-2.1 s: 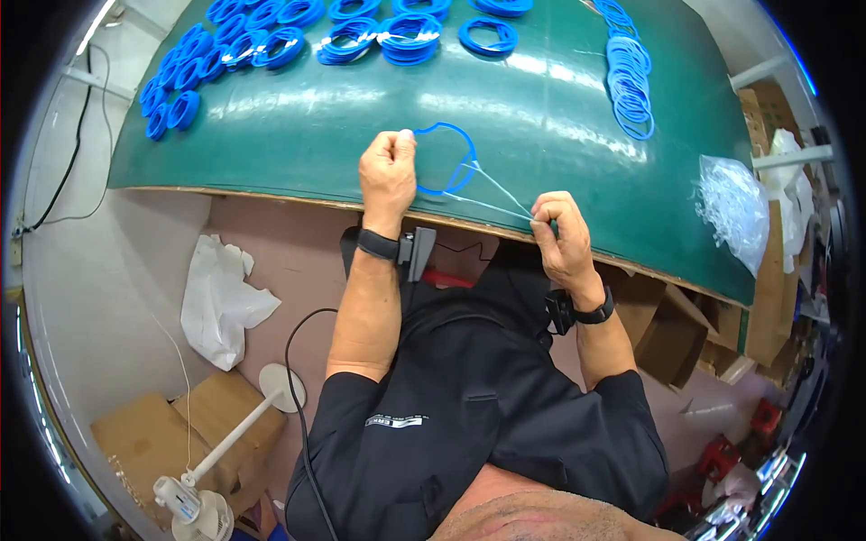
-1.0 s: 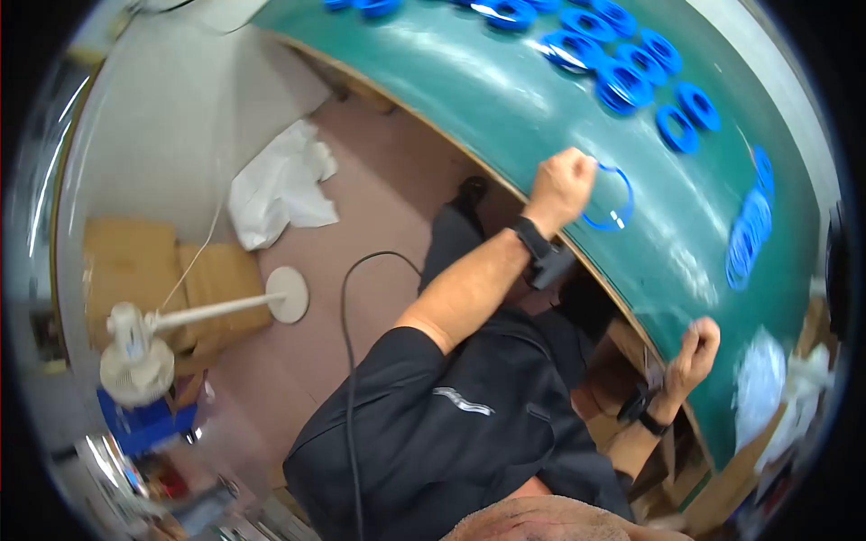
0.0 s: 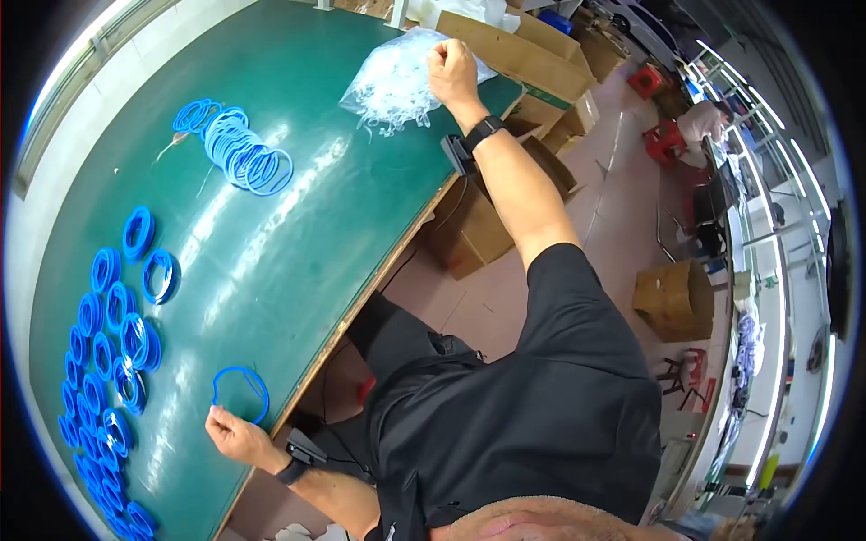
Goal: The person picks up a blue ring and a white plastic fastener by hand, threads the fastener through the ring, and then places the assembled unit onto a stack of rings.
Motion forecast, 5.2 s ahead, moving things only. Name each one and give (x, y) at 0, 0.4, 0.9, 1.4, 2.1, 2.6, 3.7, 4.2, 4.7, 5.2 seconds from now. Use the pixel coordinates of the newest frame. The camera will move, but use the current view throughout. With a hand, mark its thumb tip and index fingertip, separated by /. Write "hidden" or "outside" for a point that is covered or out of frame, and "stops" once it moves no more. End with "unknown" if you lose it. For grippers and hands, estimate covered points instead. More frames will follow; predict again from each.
blue ring: (241, 396) (242, 397) (240, 399) (239, 398) (241, 397) (243, 391) (194, 356) (153, 278) stops
right hand: (430, 49)/(436, 52) (416, 74)/(420, 72) (421, 85)/(420, 88) (431, 83)/(426, 79) (438, 73)/(436, 58) (285, 257)/(265, 247) (223, 371)/(216, 369) (164, 289)/(161, 283) (165, 299)/(166, 288) (167, 286)/(165, 271)

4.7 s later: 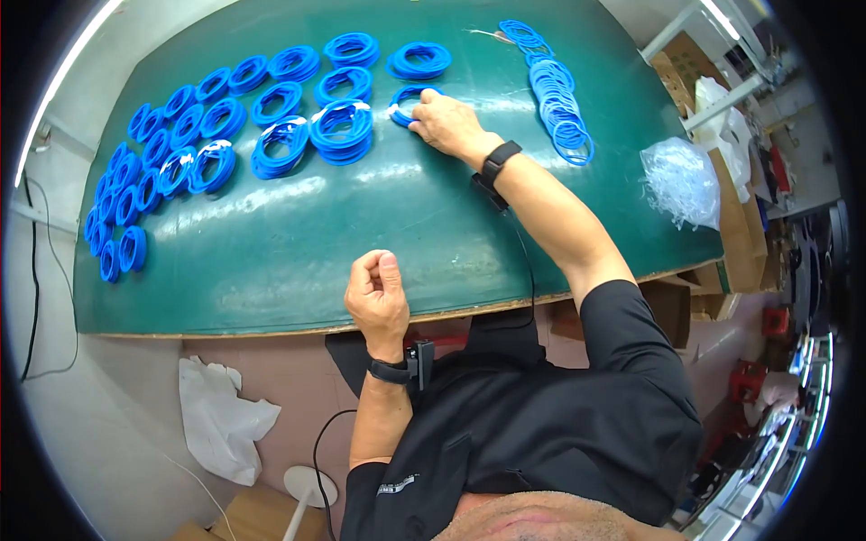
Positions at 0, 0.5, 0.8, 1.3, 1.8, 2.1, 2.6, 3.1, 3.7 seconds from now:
blue ring: hidden (577, 145) (576, 142) (572, 139) (541, 180) (472, 244) (464, 257) (455, 269) (455, 269)
left hand: (387, 255)/(387, 257) (385, 254)/(384, 255) (386, 254)/(386, 256) (388, 252)/(387, 257) (394, 251)/(389, 254) (415, 258)/(409, 255) (425, 261)/(420, 252) (422, 252)/(421, 243) (424, 248)/(425, 242)
right hand: (411, 129)/(418, 123) (430, 124)/(438, 112) (557, 125)/(565, 117) (582, 139)/(589, 141) (552, 159)/(556, 159) (474, 215)/(479, 205) (479, 283)/(478, 252) (467, 299)/(467, 271) (466, 298)/(466, 266)

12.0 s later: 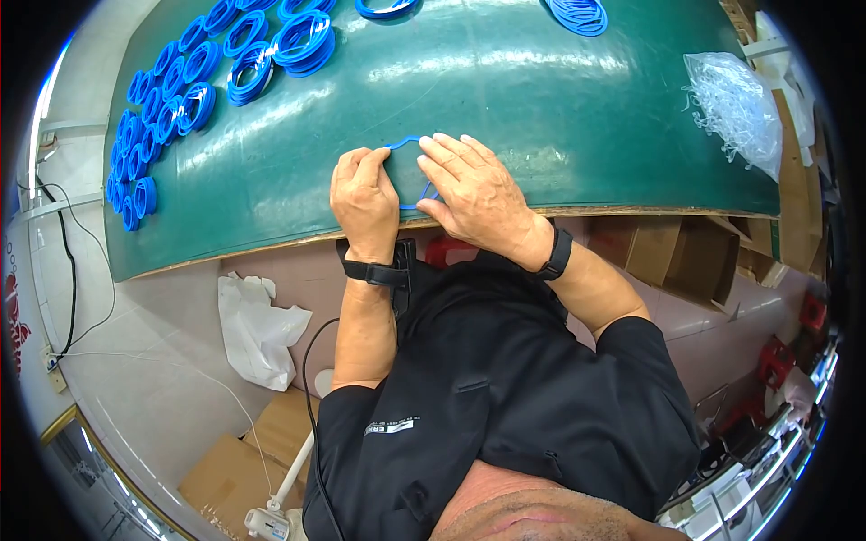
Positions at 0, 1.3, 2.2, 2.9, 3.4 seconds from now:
blue ring: (410, 173) (412, 201) (411, 192) stops
right hand: (426, 206)/(423, 161) (430, 237)/(426, 227) (401, 170)/(394, 161) stops

